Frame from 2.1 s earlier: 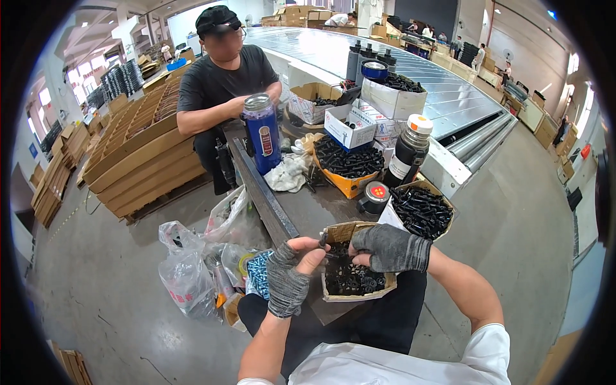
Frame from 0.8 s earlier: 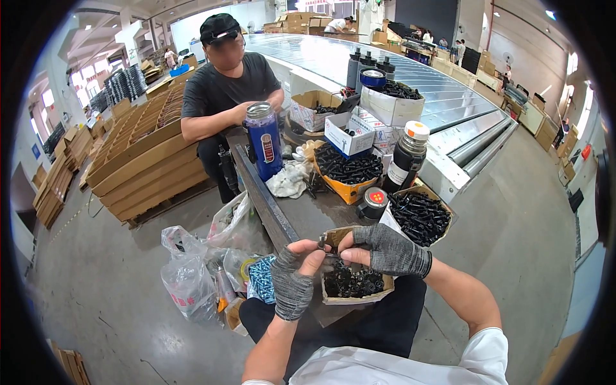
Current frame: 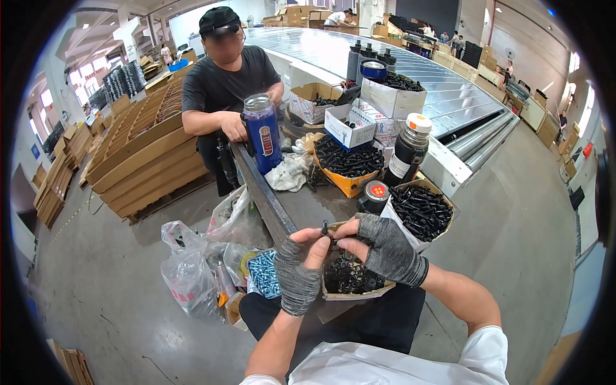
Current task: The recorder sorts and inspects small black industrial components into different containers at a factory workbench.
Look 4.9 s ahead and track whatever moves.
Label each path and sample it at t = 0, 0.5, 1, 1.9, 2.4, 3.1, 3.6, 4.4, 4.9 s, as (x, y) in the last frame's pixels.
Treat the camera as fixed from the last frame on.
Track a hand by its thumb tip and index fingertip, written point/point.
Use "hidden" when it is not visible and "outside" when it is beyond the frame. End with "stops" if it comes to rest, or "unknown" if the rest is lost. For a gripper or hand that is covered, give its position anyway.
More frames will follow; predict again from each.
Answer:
black metal bolt: (325, 230) (319, 236) (316, 240) (328, 238) (332, 239) hidden hidden (416, 182) (406, 187)
left hand: (325, 241)/(319, 233) (321, 248)/(315, 234) (314, 254)/(309, 241) (327, 251)/(320, 239) (334, 254)/(327, 241) (331, 252)/(323, 241) (331, 258)/(322, 237) (296, 235)/(298, 229) (289, 234)/(292, 233)
right hand: (344, 244)/(340, 236) (348, 243)/(344, 236) (354, 265)/(349, 258) (349, 234)/(350, 228) (344, 232)/(333, 228) (339, 237)/(336, 226) (347, 246)/(337, 236) (441, 182)/(436, 176) (430, 195)/(423, 188)

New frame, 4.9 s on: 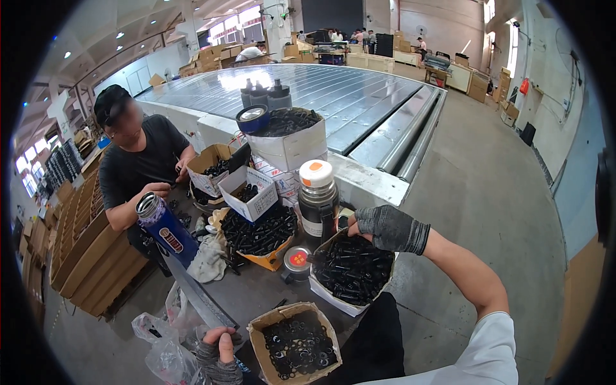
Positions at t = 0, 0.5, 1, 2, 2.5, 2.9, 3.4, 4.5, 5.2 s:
left hand: (223, 333)/(227, 329) (224, 287)/(222, 278) (244, 268)/(237, 259) (226, 319)/(227, 303) (251, 324)/(252, 316) (255, 323)/(255, 316) (233, 326)/(232, 319) (236, 339)/(231, 327) (271, 346)/(263, 339)
right hand: (363, 237)/(352, 234) (372, 229)/(356, 227) (387, 269)/(373, 262) (311, 334)/(294, 328) (304, 334)/(292, 326) (307, 351)/(296, 346) (309, 342)/(308, 337) (285, 341)/(288, 336) (283, 329)/(280, 320)

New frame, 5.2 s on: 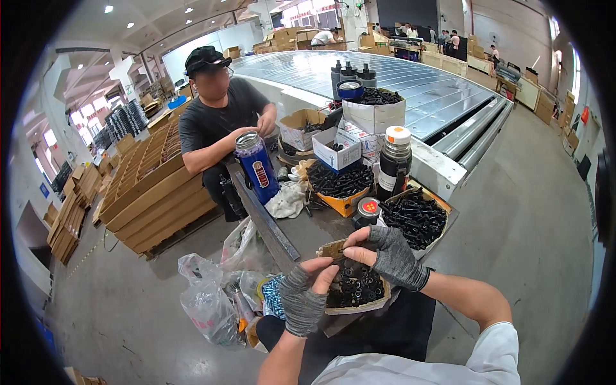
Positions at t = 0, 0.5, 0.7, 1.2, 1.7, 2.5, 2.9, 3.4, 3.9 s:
black metal bolt: (337, 259) (335, 258) (328, 253) (325, 254) (317, 253) (317, 252) (314, 251) (313, 248) (311, 245)
left hand: (333, 269)/(327, 261) (334, 265)/(328, 258) (325, 264)/(323, 257) (322, 262)/(318, 255) (314, 259)/(311, 254) (311, 259)/(310, 253) (314, 256)/(310, 245) (306, 257)/(312, 246) (311, 259)/(307, 251)
right hand: (349, 252)/(348, 246) (349, 264)/(343, 257) (348, 252)/(344, 244) (336, 253)/(332, 246) (330, 259)/(320, 245) (326, 249)/(323, 240) (323, 252)/(320, 243) (337, 236)/(331, 227) (331, 256)/(325, 247)

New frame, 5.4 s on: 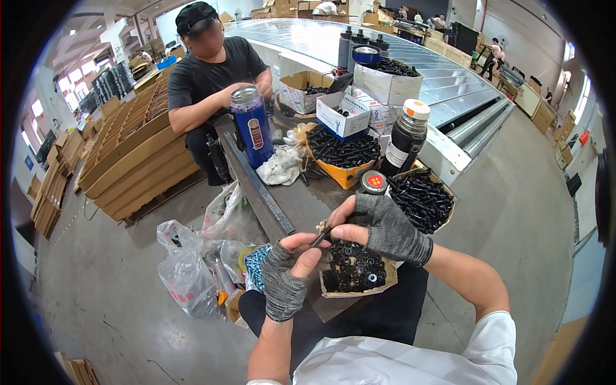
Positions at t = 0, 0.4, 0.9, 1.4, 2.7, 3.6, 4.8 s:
black metal bolt: (321, 238) (322, 238) (307, 235) (324, 236) hidden (405, 176) hidden
left hand: (317, 250)/(313, 237) (316, 250)/(309, 236) (303, 249)/(297, 234) (319, 250)/(314, 236) (328, 244)/(319, 230) (284, 228)/(284, 220) (302, 188)/(304, 182)
right hand: (339, 232)/(338, 224) (331, 241)/(327, 226) (350, 268)/(346, 262) (338, 226)/(330, 222) (350, 243)/(344, 229) (427, 176)/(423, 171) (408, 264)/(404, 254)

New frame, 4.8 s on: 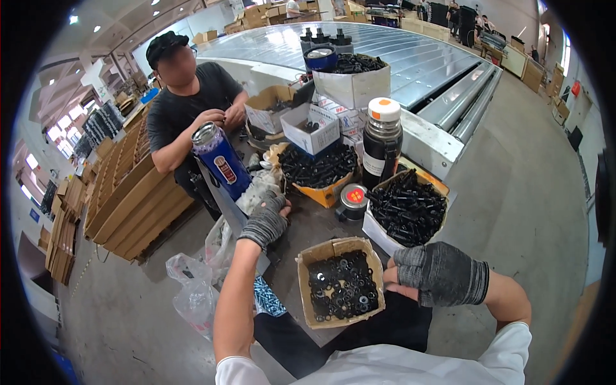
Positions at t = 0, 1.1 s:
right hand: (395, 289)/(389, 278) (339, 281)/(333, 274)

